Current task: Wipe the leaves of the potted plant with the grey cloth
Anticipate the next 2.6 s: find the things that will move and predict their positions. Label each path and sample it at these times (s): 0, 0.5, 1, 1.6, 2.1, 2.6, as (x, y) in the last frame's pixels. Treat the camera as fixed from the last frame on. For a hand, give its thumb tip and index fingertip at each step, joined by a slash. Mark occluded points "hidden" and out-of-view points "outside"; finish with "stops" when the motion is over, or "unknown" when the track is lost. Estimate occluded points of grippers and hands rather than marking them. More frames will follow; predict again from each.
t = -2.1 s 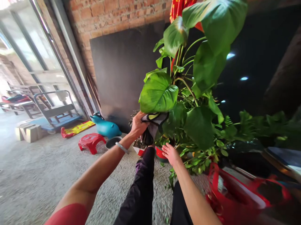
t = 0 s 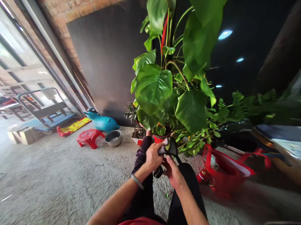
grey cloth with black and yellow edge: (168, 150) (174, 146) (181, 140) (179, 153) (159, 159) (239, 162)
left hand: (161, 155)/(164, 145) (145, 129)/(141, 126) (153, 129)/(152, 131) (151, 130)/(150, 132) (153, 133)/(152, 134) (175, 151)/(171, 140)

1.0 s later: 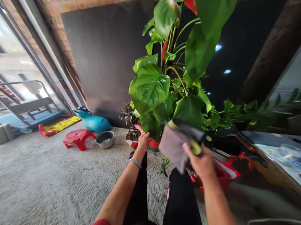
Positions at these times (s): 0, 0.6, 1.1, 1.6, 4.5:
grey cloth with black and yellow edge: (180, 144) (177, 156) (157, 163) (230, 165) (187, 162)
left hand: (151, 132)/(149, 133) (148, 132)/(147, 134) (150, 135)/(149, 136) (171, 154)/(167, 143) (166, 149)/(173, 152)
right hand: (185, 142)/(186, 145) (183, 152)/(184, 155) (161, 159)/(160, 159) (238, 168)/(244, 168) (187, 162)/(191, 161)

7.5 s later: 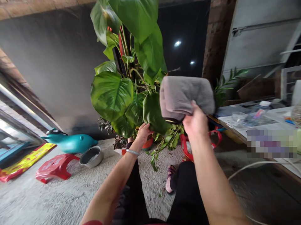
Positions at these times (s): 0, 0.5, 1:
grey cloth with black and yellow edge: (185, 97) (189, 143) (166, 155)
right hand: (188, 103)/(188, 102) (190, 143)/(190, 143) (171, 143)/(174, 143)

